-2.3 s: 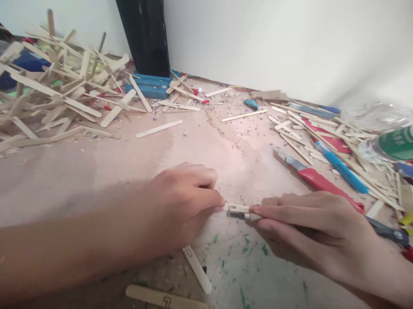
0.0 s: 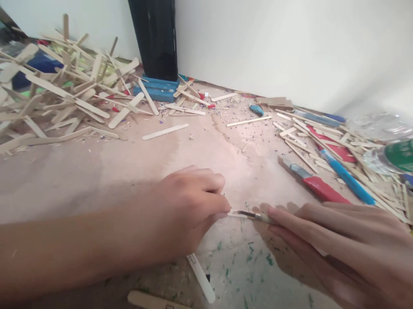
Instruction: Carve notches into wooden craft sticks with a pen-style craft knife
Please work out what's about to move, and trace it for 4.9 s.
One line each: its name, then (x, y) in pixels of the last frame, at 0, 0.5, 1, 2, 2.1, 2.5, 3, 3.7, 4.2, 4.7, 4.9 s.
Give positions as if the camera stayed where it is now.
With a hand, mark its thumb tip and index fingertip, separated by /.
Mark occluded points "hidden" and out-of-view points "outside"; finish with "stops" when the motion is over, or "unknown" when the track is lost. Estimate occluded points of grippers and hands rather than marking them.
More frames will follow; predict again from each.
pen-style craft knife: (266, 219) (263, 217) (259, 215) (256, 213) (257, 213) stops

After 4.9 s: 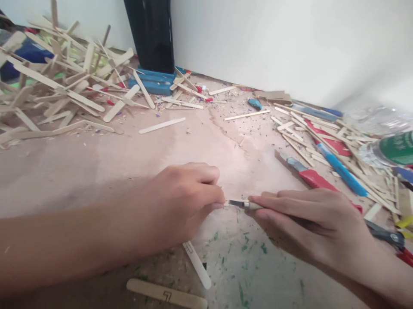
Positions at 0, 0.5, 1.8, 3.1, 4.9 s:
pen-style craft knife: (255, 206) (255, 205) (270, 211) (263, 209) hidden
notched wooden craft stick: (227, 203) (227, 201) (236, 200) (226, 216) (223, 213)
left hand: (214, 193)/(214, 215) (214, 193)/(212, 216) (217, 186)/(224, 203) (244, 231)/(225, 204) (238, 244)/(236, 192)
right hand: (259, 211)/(245, 209) (260, 209)/(247, 208) (290, 212)/(270, 208) (282, 216)/(260, 206) unknown

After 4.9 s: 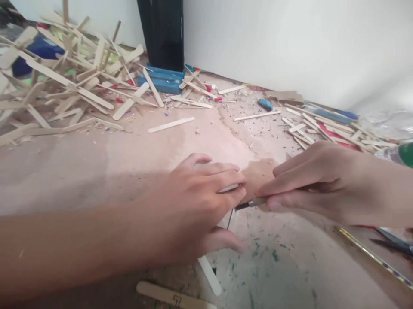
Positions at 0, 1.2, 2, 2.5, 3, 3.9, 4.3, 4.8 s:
pen-style craft knife: hidden (259, 207) (261, 222) (260, 210) (258, 210) (264, 204) stops

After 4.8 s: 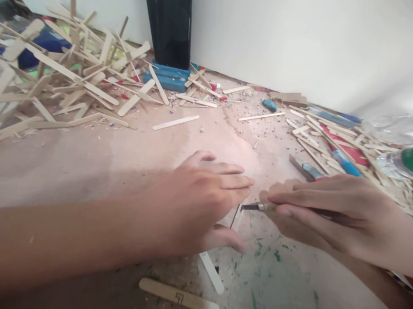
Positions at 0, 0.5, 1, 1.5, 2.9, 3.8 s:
pen-style craft knife: (269, 207) (273, 207) (272, 203) (276, 215) hidden (279, 236)
notched wooden craft stick: (237, 218) (238, 218) (238, 217) (237, 217) (251, 196) (223, 277)
left hand: (250, 247)/(251, 194) (250, 248)/(250, 194) (252, 245)/(250, 195) (252, 245)/(251, 196) (236, 205)/(248, 196) (208, 272)/(177, 296)
right hand: (280, 207)/(254, 201) (281, 204)/(261, 202) (281, 209)/(267, 210) (275, 216)/(267, 219) unknown

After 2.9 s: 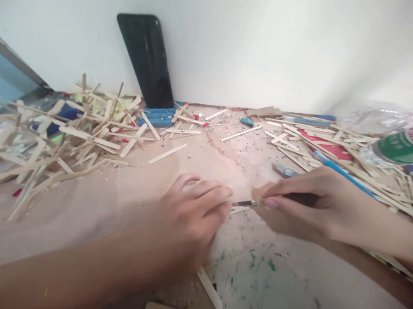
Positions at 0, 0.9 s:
notched wooden craft stick: (235, 209) (210, 288)
left hand: (222, 221)/(234, 210) (194, 284)/outside

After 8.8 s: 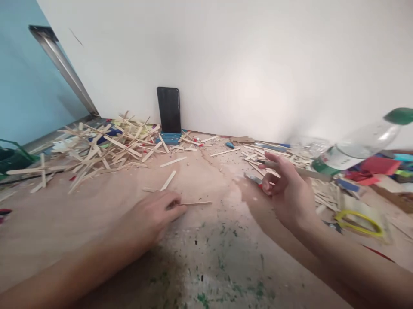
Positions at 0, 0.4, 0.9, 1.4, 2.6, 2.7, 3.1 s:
pen-style craft knife: (284, 167) (286, 161) (269, 163) (257, 213) (241, 224) stops
notched wooden craft stick: (190, 203) (185, 192) (211, 233) stops
left hand: (171, 206)/(185, 213) (171, 202)/(179, 203) (179, 227)/(200, 232) (180, 229)/(192, 237) (190, 245)/(205, 252) (190, 245)/(205, 250) (194, 250)/(206, 251)
right hand: (272, 156)/(263, 159) (288, 145)/(276, 154) (269, 158)/(263, 157) (226, 218)/(224, 206) (216, 231)/(211, 231) stops

